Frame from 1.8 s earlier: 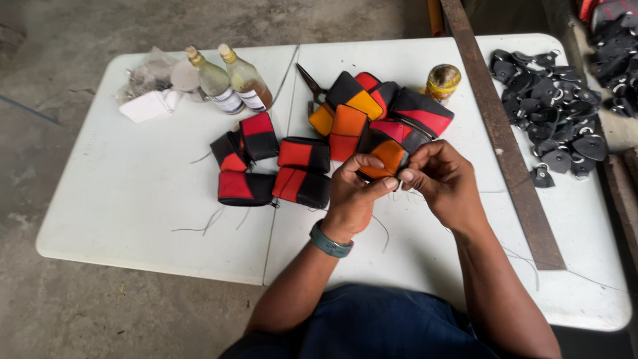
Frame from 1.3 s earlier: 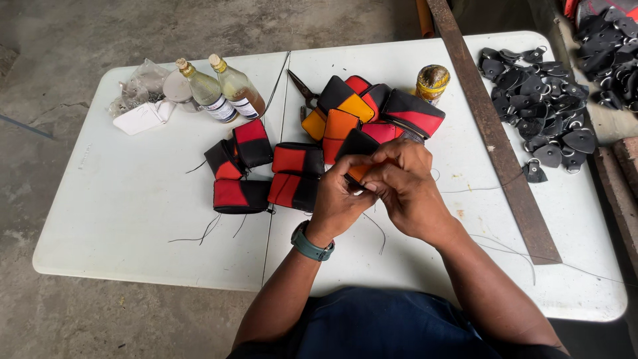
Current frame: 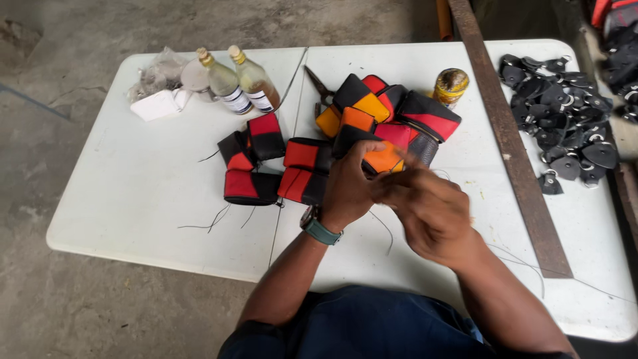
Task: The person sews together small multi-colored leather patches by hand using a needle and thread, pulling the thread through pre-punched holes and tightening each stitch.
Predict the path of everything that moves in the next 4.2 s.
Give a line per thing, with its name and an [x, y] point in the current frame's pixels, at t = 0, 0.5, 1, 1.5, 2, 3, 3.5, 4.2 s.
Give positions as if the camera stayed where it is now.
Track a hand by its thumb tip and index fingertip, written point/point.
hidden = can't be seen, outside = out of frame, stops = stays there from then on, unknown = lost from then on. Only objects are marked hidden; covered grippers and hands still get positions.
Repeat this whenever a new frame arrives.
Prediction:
orange and black leather pouch: [369, 153] [327, 139] [343, 137] [346, 139] [353, 148] [369, 152] [382, 159] [372, 154]
sewing needle with black thread: hidden hidden [444, 154] [440, 144] [435, 132] [396, 168] [397, 177] hidden
left hand: [387, 169]/[378, 142] [350, 166]/[335, 137] [367, 163]/[353, 136] [369, 169]/[356, 138] [374, 175]/[371, 161] [371, 164]/[363, 150] [383, 177]/[377, 161] [393, 181]/[379, 148]
right hand: [399, 190]/[398, 199] [512, 154]/[508, 143] [439, 159]/[438, 156] [405, 183]/[407, 161] [473, 108]/[461, 124] [402, 178]/[398, 164] [399, 178]/[397, 176] [389, 181]/[390, 175]

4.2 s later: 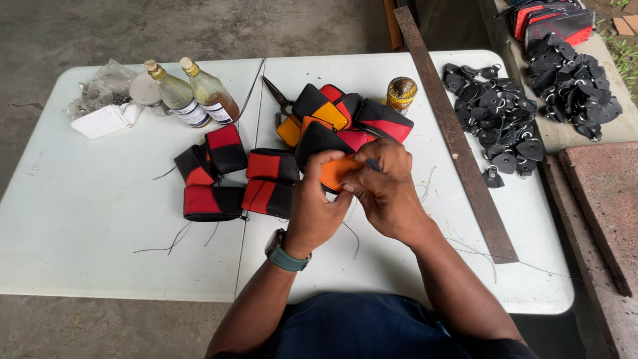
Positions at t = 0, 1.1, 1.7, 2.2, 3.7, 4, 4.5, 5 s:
orange and black leather pouch: [330, 160] [286, 145] [300, 146] [307, 153] [322, 160] [337, 172] [345, 170] [326, 166]
sewing needle with black thread: hidden hidden hidden hidden [354, 170] [355, 184] [362, 189] [346, 175]
left hand: [352, 185]/[337, 153] [317, 168]/[298, 138] [329, 171]/[317, 144] [337, 181]/[334, 181] [341, 175]/[334, 160] [345, 185]/[339, 168] [353, 191]/[349, 172] [350, 184]/[338, 161]
right hand: [348, 185]/[349, 179] [447, 127]/[446, 125] [370, 150]/[366, 153] [431, 104]/[427, 125] [360, 187]/[355, 173] [360, 185]/[360, 183] [366, 191]/[372, 190] [359, 192]/[364, 170]

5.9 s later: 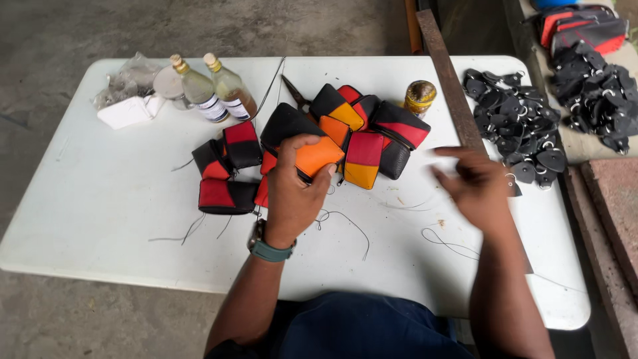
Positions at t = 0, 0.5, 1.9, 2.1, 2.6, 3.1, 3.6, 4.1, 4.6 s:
orange and black leather pouch: [302, 142] [297, 144] [335, 150] [338, 153] [335, 156] [348, 163] [336, 160] [328, 154] [321, 145]
sewing needle with black thread: [452, 150] [502, 135] hidden [374, 160] [370, 169] [370, 174] [361, 182] [385, 192] [411, 168]
left hand: [331, 169]/[316, 142] [328, 165]/[314, 139] [343, 163]/[328, 150] [348, 167]/[334, 150] [347, 168]/[338, 151] [359, 179]/[352, 162] [366, 184]/[350, 163] [357, 172]/[339, 151] [354, 167]/[333, 148]
right hand: [435, 171]/[437, 157] [477, 153]/[488, 134] [425, 157]/[416, 153] [393, 177]/[378, 159] [375, 181]/[367, 163] [375, 181]/[377, 178] [366, 189]/[364, 179] [400, 209]/[396, 200] [377, 188]/[383, 174]

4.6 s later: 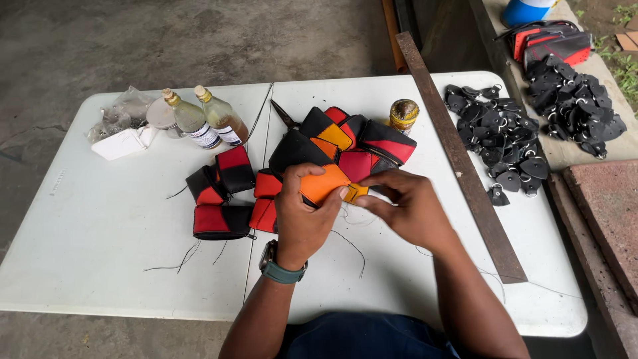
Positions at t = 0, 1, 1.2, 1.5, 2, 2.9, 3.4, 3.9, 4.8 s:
orange and black leather pouch: [309, 170] [313, 179] [343, 209] [345, 209] [316, 170] [333, 195] [330, 186] [329, 184] [344, 190]
sewing needle with black thread: [397, 187] [447, 135] [420, 143] [438, 90] [463, 109] [527, 157] [456, 201] [353, 224] [361, 228]
left hand: [343, 188]/[321, 172] [343, 203]/[336, 185] [364, 241]/[357, 212] [362, 238]/[363, 215] [339, 189]/[329, 182] [330, 215]/[329, 201] [324, 220]/[311, 201] [328, 222]/[316, 203] [351, 224]/[340, 211]
right hand: [368, 206]/[373, 193] [435, 141]/[422, 160] [443, 115]/[432, 128] [434, 91]/[424, 114] [462, 170]/[454, 191] [509, 180]/[490, 203] [469, 186]/[446, 191] [364, 239]/[355, 219] [364, 232]/[365, 229]

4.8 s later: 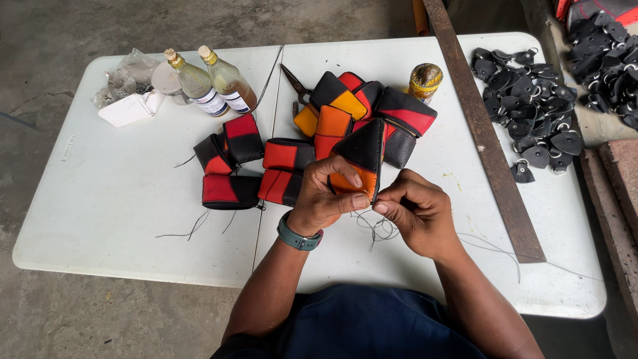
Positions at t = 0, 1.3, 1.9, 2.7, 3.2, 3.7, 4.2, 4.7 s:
orange and black leather pouch: [358, 163] [371, 170] [347, 171] [353, 147] [302, 120] [269, 125] [238, 121] [297, 130]
sewing needle with black thread: [374, 203] [389, 213] hidden hidden [530, 163] [555, 140] hidden hidden
left hand: [364, 200]/[353, 185] [377, 211]/[366, 198] [338, 172]/[347, 155] [368, 154]/[367, 160] [321, 120]/[327, 121] [289, 119]/[290, 126] [256, 117]/[263, 121] [301, 132]/[309, 124]
right hand: [377, 208]/[378, 205] [393, 214]/[395, 205] [378, 210]/[371, 209] [415, 187]/[410, 186] [536, 169]/[522, 162] [509, 178]/[501, 150] [592, 166]/[595, 142] [365, 182]/[361, 154]

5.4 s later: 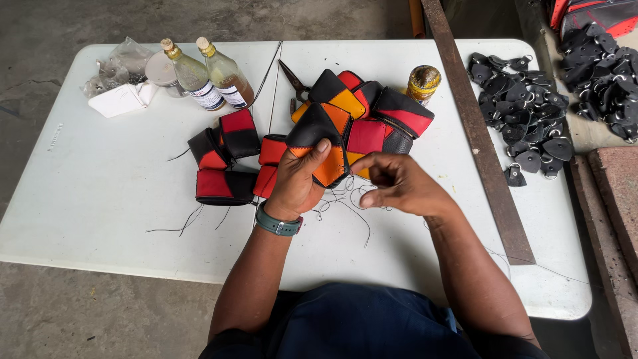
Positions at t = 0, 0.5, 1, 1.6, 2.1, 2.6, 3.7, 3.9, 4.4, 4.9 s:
orange and black leather pouch: [319, 146] [324, 155] [349, 175] [310, 131] [316, 136] [320, 141] [324, 146] [332, 146] [338, 160] [345, 166]
sewing needle with black thread: hidden [425, 128] [419, 52] hidden hidden [366, 154] [367, 155] [370, 161] [374, 140] [392, 166]
left hand: [322, 145]/[328, 136] [335, 153]/[340, 153] [360, 185]/[365, 163] [337, 134]/[333, 136] [339, 135]/[337, 133] [346, 144]/[344, 138] [356, 143]/[351, 142] [359, 144]/[354, 145] [368, 156]/[368, 159] [385, 169]/[385, 162]
right hand: [360, 203]/[353, 178] [427, 131]/[418, 144] [417, 57]/[409, 81] [453, 160]/[443, 179] [396, 169]/[385, 149] [368, 173]/[365, 157] [369, 171]/[364, 160] [373, 171]/[369, 161] [379, 165]/[385, 161] [393, 161]/[389, 155]

